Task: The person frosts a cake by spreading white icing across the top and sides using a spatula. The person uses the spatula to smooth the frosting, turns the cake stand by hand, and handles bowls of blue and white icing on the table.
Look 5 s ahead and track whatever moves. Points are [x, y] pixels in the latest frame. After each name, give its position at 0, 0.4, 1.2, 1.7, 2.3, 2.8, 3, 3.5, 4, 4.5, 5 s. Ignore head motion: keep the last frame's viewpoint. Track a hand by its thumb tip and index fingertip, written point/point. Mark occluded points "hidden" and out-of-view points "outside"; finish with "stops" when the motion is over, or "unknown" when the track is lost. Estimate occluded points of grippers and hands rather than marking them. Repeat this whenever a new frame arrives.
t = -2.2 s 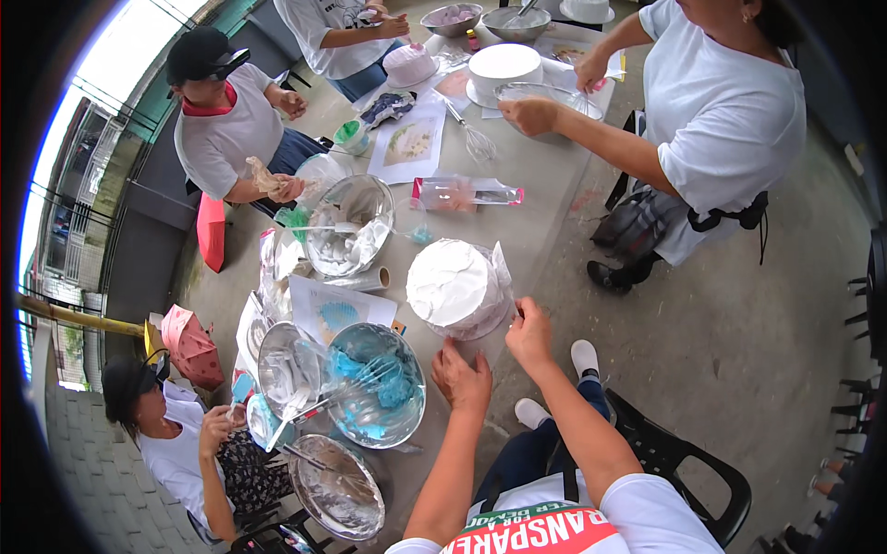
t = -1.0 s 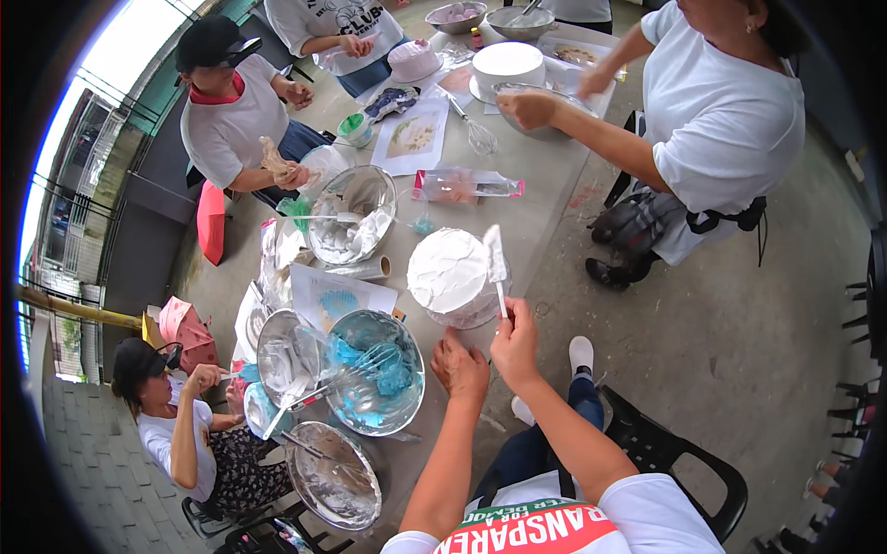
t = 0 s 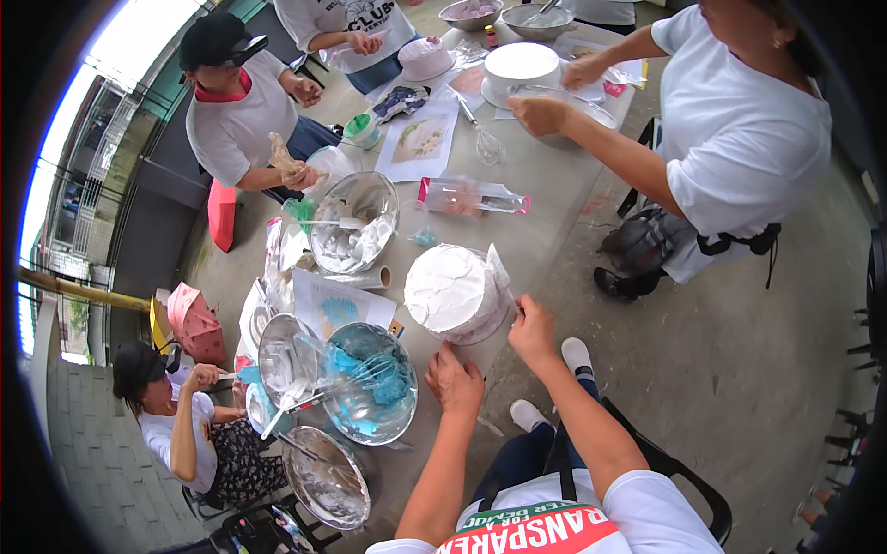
white spatula: [502, 277] [505, 265] [485, 247] [481, 246] [470, 252] [463, 247] [460, 256] [484, 263] [490, 273] [502, 279] [506, 288]
left hand: [468, 365]/[444, 344] [469, 367]/[442, 347] [473, 367]/[444, 354] [474, 366]/[445, 355] [474, 366]/[445, 358] [475, 366]/[446, 358] [474, 369]/[445, 362] [473, 368]/[443, 354] [472, 368]/[444, 348] stops
right hand: [521, 316]/[516, 304] [528, 303]/[521, 291] [523, 276]/[512, 267] [520, 269]/[509, 261] [513, 259]/[501, 253] [508, 252]/[492, 246] [516, 263]/[499, 256] [523, 291]/[513, 283] [519, 310]/[512, 300] [522, 318]/[518, 310] [513, 334]/[511, 323]

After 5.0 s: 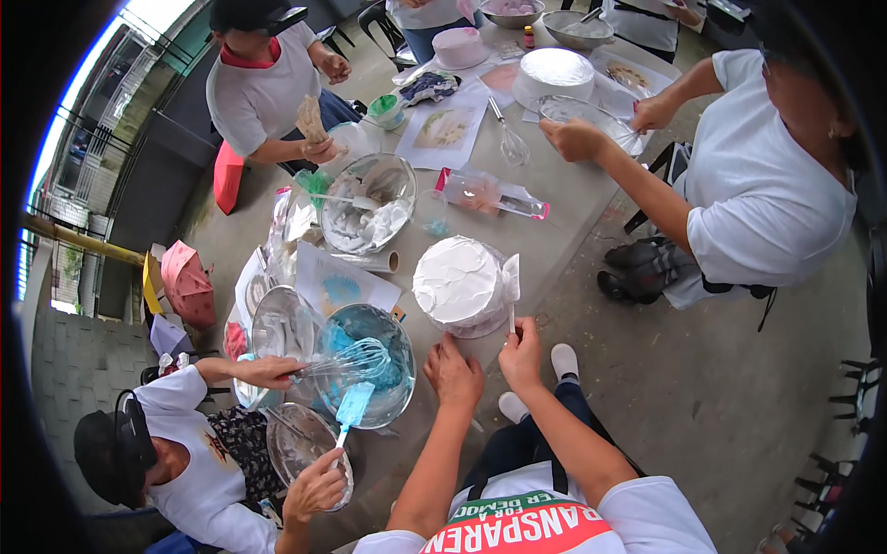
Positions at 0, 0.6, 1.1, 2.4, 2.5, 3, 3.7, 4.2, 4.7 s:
white spatula: [511, 288] [404, 366] [392, 307] [362, 242] [386, 243] [504, 309] [492, 252] [493, 245] [457, 247]
left hand: [470, 359]/[445, 335] [445, 395]/[433, 392] [427, 420]/[425, 420] [473, 382]/[472, 380] [479, 365]/[470, 362] [521, 344]/[493, 337] [514, 337]/[486, 332] [493, 359]/[465, 350] [490, 368]/[467, 354]
right hand: [513, 334]/[513, 324] [470, 363]/[440, 359] [413, 307]/[380, 307] [393, 242]/[386, 238] [445, 260]/[433, 256] [547, 297]/[538, 296] [542, 267]/[535, 266] [531, 247]/[525, 244] [493, 242]/[479, 241]

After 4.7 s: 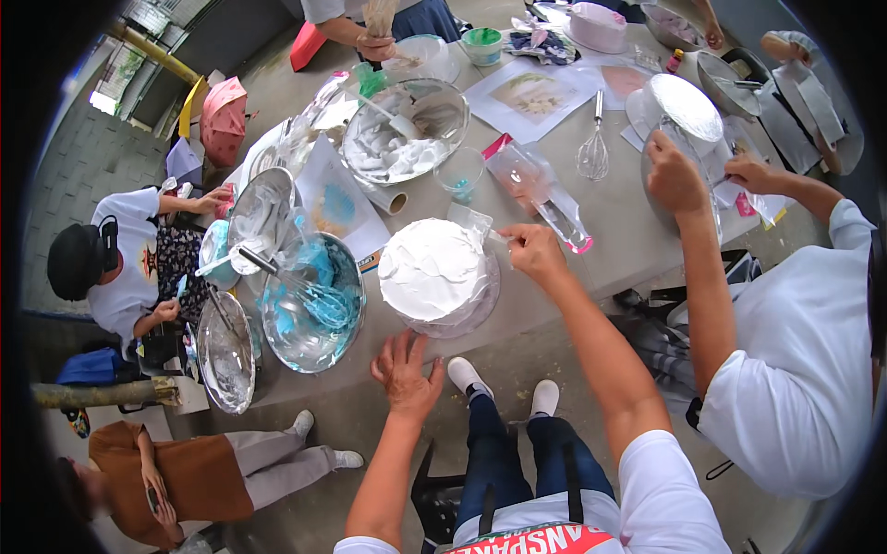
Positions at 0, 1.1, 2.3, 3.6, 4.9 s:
white spatula: [477, 224] [484, 227] [487, 228] [515, 257] [506, 241]
right hand: [516, 242]/[503, 232] [521, 243]/[510, 237] [523, 241]/[516, 236] [539, 300]/[537, 282] [528, 304]/[528, 278]

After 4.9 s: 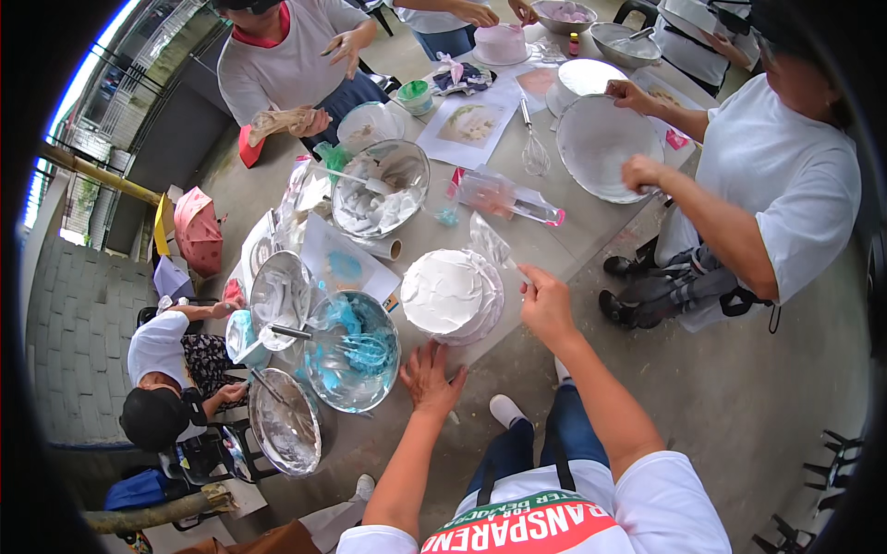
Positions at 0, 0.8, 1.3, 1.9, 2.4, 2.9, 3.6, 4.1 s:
white spatula: [493, 247] [480, 264] [474, 243] [459, 246] [454, 253] [452, 249] [490, 268] [506, 282]
right hand: [528, 290]/[521, 269] [518, 294]/[504, 273] [525, 277]/[506, 258] [517, 272]/[496, 253] [513, 267]/[491, 253] [502, 261]/[482, 251] [525, 305]/[515, 287] [525, 326]/[523, 304]

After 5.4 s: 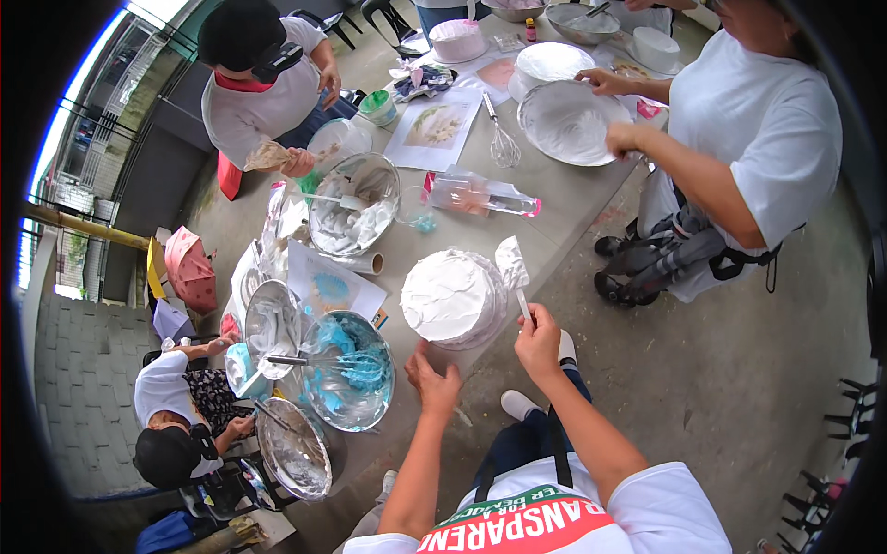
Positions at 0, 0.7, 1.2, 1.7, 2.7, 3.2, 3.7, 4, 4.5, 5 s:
white spatula: [514, 271] [485, 233] [323, 343] [298, 300] [298, 276] [300, 237] [524, 277] [504, 278] [506, 270] [503, 276]
small steel bowl of white icing: [272, 327] [272, 327] [272, 327] [282, 324] [291, 316] [280, 324] stops
left hand: [449, 367]/[421, 343] [471, 376]/[433, 354] [383, 455]/[372, 454] [269, 372]/[271, 370] [282, 367]/[283, 364] [257, 362]/[256, 359] [459, 380]/[437, 364] [468, 362]/[439, 352] [487, 349]/[457, 349] [487, 342]/[463, 344]
right hand: [526, 320]/[522, 305] [516, 267]/[504, 258] [368, 335]/[342, 332] [319, 274]/[309, 284] [318, 258]/[316, 259] [342, 223]/[343, 224] [548, 317]/[543, 312] [525, 315]/[521, 306] stops

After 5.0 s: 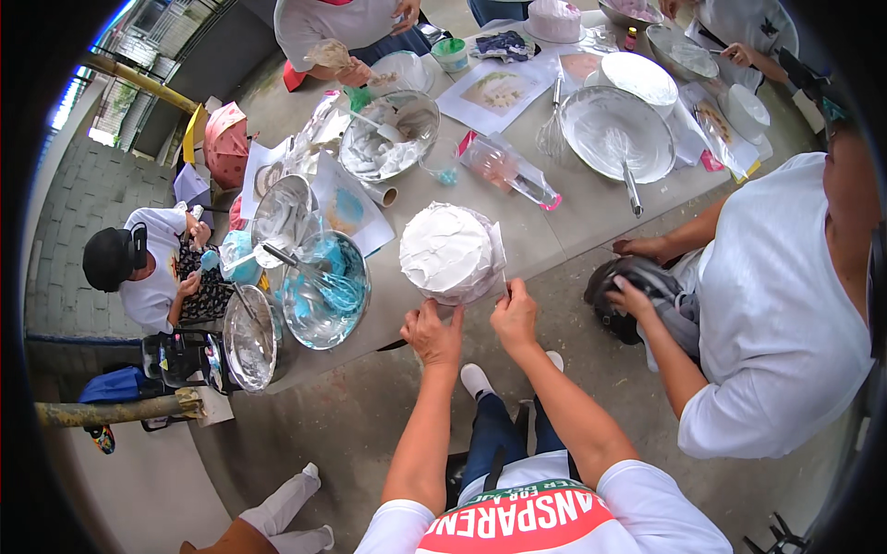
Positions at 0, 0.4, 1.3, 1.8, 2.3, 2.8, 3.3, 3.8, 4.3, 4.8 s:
white spatula: [499, 255] [515, 233] [514, 257] [517, 267] [517, 265] [518, 220] [492, 206] [491, 246] [501, 225] [495, 229]
left hand: [460, 310]/[437, 302] [465, 305]/[443, 300] [450, 297]/[416, 270] [447, 294]/[418, 268] [431, 290]/[411, 262] [420, 284]/[406, 255] [438, 330]/[408, 311] [443, 317]/[399, 297] stops
right hand: [505, 296]/[506, 285] [519, 285]/[516, 274] [509, 298]/[511, 289] [502, 309]/[503, 300] [494, 312]/[495, 302] [526, 258]/[525, 253] [513, 243]/[507, 236] [513, 286]/[511, 273] [516, 279]/[514, 259] [513, 282]/[510, 265]

